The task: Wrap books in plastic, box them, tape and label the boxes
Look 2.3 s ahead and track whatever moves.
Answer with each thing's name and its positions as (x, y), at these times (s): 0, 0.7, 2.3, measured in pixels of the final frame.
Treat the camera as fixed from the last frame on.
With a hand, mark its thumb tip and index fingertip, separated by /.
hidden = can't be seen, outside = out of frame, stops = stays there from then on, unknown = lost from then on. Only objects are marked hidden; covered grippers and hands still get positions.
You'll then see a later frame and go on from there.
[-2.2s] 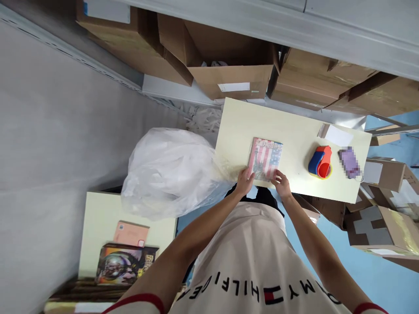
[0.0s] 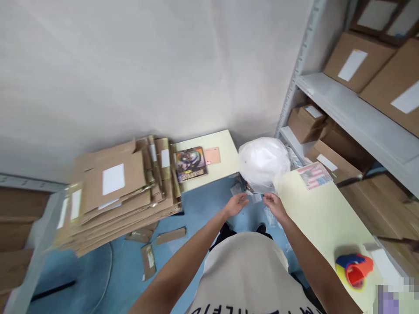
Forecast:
left hand: (251, 202)/(249, 197) (121, 207)/(120, 207) unknown
right hand: (262, 197)/(263, 196) (154, 194)/(160, 186) (149, 200)/(159, 195)

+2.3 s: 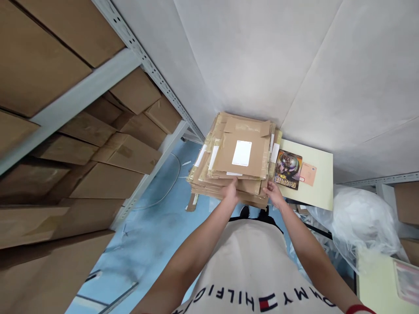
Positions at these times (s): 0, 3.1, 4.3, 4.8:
brown cardboard box with white labels: (236, 179) (344, 228) outside outside
right hand: (261, 188)/(264, 184) (392, 312)/(387, 297) outside outside

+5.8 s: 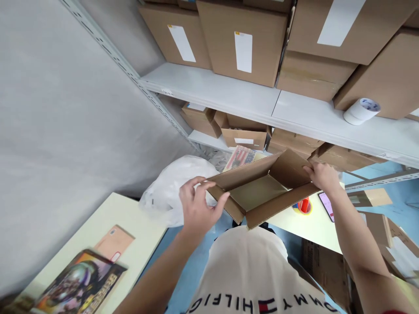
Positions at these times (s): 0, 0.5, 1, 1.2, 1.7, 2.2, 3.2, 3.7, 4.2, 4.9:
brown cardboard box with white labels: (259, 188) (258, 190) (264, 184) (263, 184) (260, 183) (262, 188) (253, 184) (261, 196) (261, 194) (259, 203)
left hand: (230, 195)/(218, 187) (222, 191)/(213, 184) (226, 185)/(228, 169) (226, 182)/(225, 174) (231, 171)/(220, 156) (232, 242)/(238, 193) (228, 196)/(208, 166) (230, 187)/(229, 173) (240, 182)/(237, 168) (237, 195)/(236, 179)
right hand: (304, 166)/(308, 165) (306, 177)/(303, 173) (307, 173)/(303, 167) (307, 175)/(303, 168) (292, 185)/(290, 174) (311, 196)/(292, 184) (292, 168)/(284, 157) (306, 197)/(292, 189) unknown

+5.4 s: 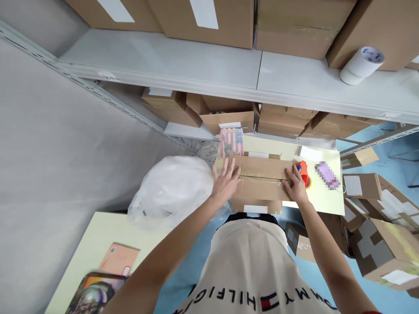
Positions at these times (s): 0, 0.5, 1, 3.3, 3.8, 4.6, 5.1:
blue and orange tape dispenser: (302, 174) (307, 170) (307, 169) (284, 186) (324, 177) (344, 174) (357, 171)
left hand: (243, 180)/(243, 168) (269, 200)/(268, 169) (272, 200)/(269, 169) unknown
right hand: (283, 180)/(285, 169) (298, 174)/(299, 168) (302, 176)/(306, 169) (288, 169)/(287, 170) (305, 170)/(306, 174) (310, 177)/(314, 180) (328, 177)/(325, 171)

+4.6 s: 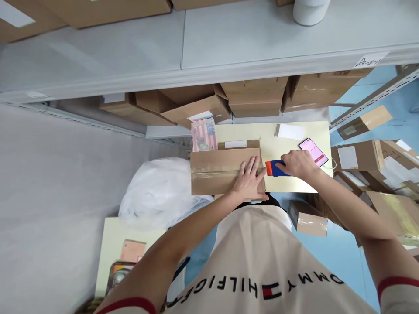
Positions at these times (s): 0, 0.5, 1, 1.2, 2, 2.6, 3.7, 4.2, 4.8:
brown cardboard box with white labels: (227, 171) (225, 171) (225, 172) (223, 173) (225, 167) (236, 163) (234, 170) (238, 162) (242, 162)
blue and orange tape dispenser: (278, 168) (291, 159) (294, 171) (293, 170) (294, 184) stops
left hand: (269, 199)/(266, 168) (271, 180)/(269, 162) (277, 189)/(278, 171) (269, 196)/(273, 168) (170, 179)/(182, 164) (204, 176)/(207, 162) (211, 174)/(192, 143) (208, 165)/(204, 142) (215, 186)/(209, 171)
right hand: (280, 163)/(288, 165) (300, 161)/(299, 153) (292, 182)/(290, 167) (287, 182)/(288, 166) (264, 170)/(273, 163) (262, 168)/(267, 158) (276, 161)/(279, 146) (257, 169)/(272, 144) (271, 185)/(282, 166)

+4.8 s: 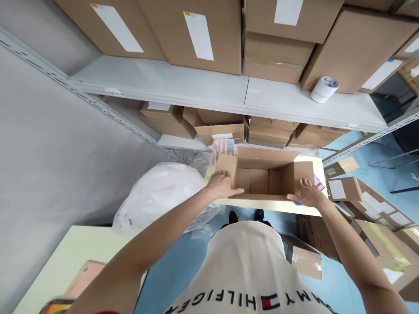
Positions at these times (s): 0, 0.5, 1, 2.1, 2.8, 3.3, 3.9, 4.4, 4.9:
plastic-wrapped book with American flag cover: (223, 148) (223, 148) (223, 148) hidden (199, 146) (270, 172) stops
left hand: (242, 192)/(234, 180) (244, 199)/(232, 170) (232, 194)/(220, 174) unknown
right hand: (287, 197)/(294, 184) (276, 197)/(288, 173) (243, 200)/(231, 173) (245, 198)/(231, 172) (259, 195)/(262, 169) (278, 198)/(287, 174) (284, 189)/(297, 170) (291, 189)/(286, 179) (292, 184)/(290, 184)

